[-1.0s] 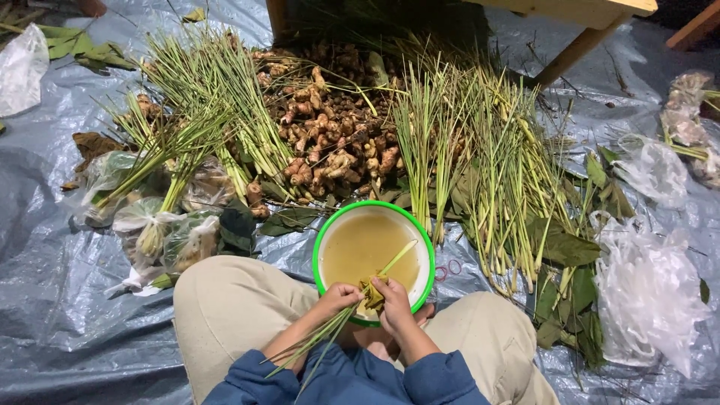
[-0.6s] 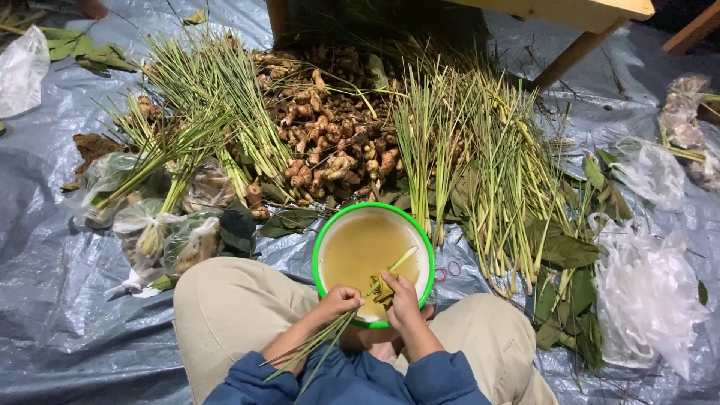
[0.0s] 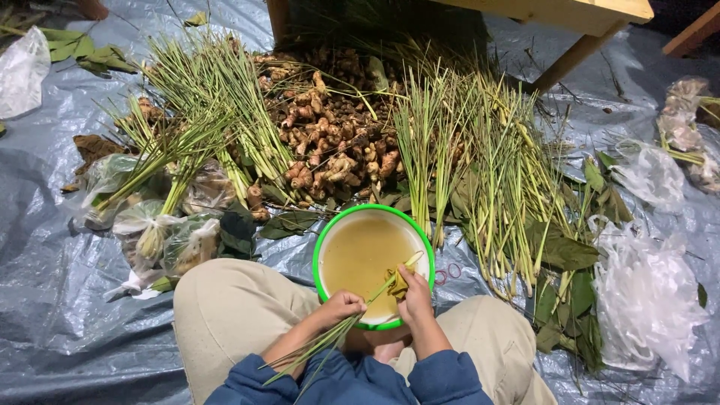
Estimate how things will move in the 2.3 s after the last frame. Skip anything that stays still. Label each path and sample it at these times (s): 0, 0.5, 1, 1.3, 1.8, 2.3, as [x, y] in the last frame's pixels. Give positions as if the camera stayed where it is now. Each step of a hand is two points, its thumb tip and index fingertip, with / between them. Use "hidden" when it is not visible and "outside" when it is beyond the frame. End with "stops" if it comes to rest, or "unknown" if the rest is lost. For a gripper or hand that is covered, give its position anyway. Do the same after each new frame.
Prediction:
yellow cleaning cloth: [397, 283] [405, 280] [411, 278] [414, 276] [418, 275] [404, 275]
right hand: [403, 265]/[399, 268] [413, 263]/[410, 266] [421, 262]/[416, 263] [424, 260]/[420, 261] [431, 259]/[423, 263] [418, 259]/[407, 261]

